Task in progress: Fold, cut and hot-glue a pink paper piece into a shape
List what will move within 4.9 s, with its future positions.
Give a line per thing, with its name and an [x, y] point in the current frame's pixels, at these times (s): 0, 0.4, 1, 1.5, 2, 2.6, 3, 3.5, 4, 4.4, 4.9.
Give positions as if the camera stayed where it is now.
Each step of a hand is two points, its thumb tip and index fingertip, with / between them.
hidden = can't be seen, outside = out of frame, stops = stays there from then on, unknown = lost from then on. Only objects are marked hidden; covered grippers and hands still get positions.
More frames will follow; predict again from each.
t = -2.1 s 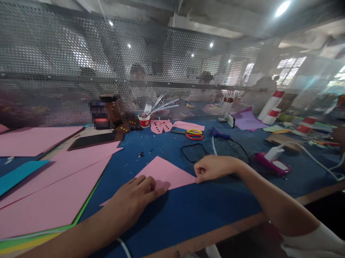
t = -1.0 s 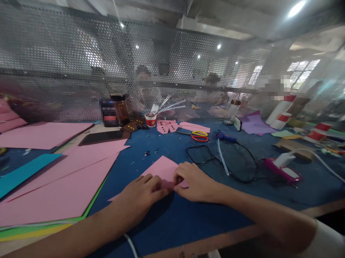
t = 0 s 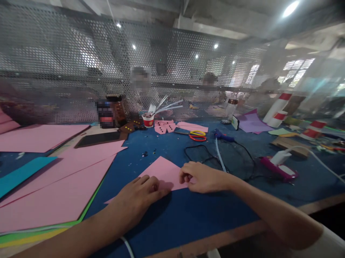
left hand: [150, 194]/[170, 191] [151, 193]/[171, 189] [152, 193]/[172, 188] [151, 194]/[171, 189] [151, 194]/[171, 190] [156, 190]/[157, 193] [153, 190]/[153, 192] [150, 190]/[148, 193] [150, 190]/[144, 193] stops
right hand: [192, 185]/[184, 184] [199, 183]/[186, 184] [206, 182]/[190, 183] [209, 181]/[191, 183] [205, 179]/[191, 182] [176, 188]/[178, 186] [173, 189]/[172, 186] [165, 188]/[163, 186] stops

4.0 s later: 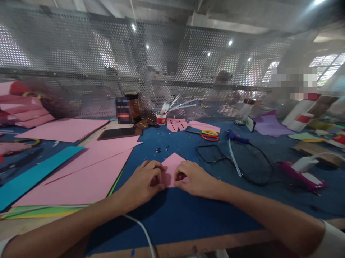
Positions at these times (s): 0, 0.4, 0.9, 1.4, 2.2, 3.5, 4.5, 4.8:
left hand: [164, 184]/[160, 186] [163, 182]/[160, 185] [163, 181]/[160, 185] [159, 186]/[157, 185] [145, 186]/[144, 188] [139, 189]/[140, 188] [156, 185]/[152, 186] [157, 185]/[152, 185]

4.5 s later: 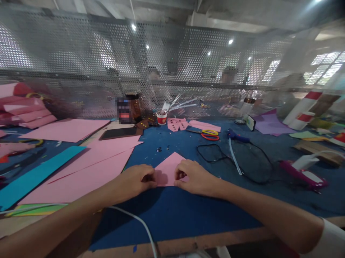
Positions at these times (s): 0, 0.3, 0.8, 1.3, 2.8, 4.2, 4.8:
left hand: [157, 184]/[153, 184] [158, 184]/[153, 183] [159, 184]/[159, 183] [159, 183]/[164, 185] [151, 185]/[170, 190] [157, 182]/[154, 185] [153, 184]/[153, 184]

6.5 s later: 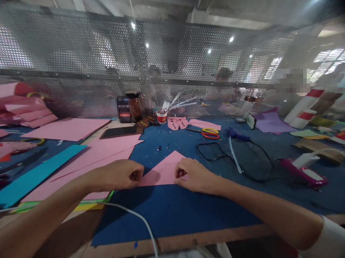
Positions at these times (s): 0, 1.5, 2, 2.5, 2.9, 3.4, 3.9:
left hand: [136, 183]/[137, 183] [160, 182]/[157, 183] [158, 177]/[157, 181] [156, 179]/[157, 182] [157, 179]/[155, 183] [156, 179]/[156, 182] [154, 178]/[154, 182]

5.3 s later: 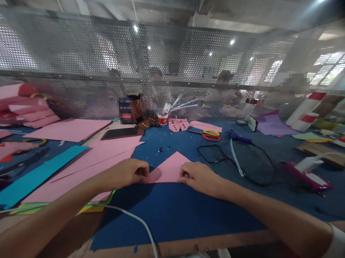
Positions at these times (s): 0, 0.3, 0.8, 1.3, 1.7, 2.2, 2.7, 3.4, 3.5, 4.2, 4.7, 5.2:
left hand: [150, 180]/[145, 180] [149, 181]/[144, 180] [148, 179]/[148, 183] [148, 178]/[149, 182] [155, 178]/[155, 183] [156, 182]/[165, 183] [158, 183]/[168, 182] [164, 186]/[173, 185] [165, 187]/[174, 185] [172, 189]/[180, 183] [174, 189]/[181, 183] [176, 191]/[181, 185]
right hand: [181, 180]/[183, 180] [180, 180]/[183, 180] [180, 180]/[183, 180] [180, 180]/[183, 180] [180, 180]/[183, 180] [180, 180]/[183, 180] [182, 181]/[183, 180] [191, 182]/[189, 181] [191, 182]/[190, 181] [196, 181]/[193, 181] [195, 181]/[194, 180] [195, 180]/[194, 178]

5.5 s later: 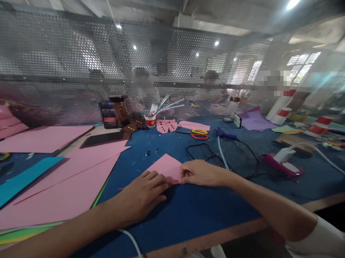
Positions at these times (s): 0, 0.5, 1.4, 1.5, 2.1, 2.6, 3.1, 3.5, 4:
left hand: [165, 197]/[173, 188] [166, 197]/[176, 186] [165, 196]/[178, 184] [165, 196]/[178, 184] [165, 195]/[177, 185] [165, 195]/[178, 184] [165, 194]/[179, 184] stops
right hand: [184, 182]/[182, 181] [187, 182]/[187, 181] [192, 182]/[191, 181] [192, 182]/[191, 181] [193, 182]/[193, 180] [195, 182]/[194, 180] stops

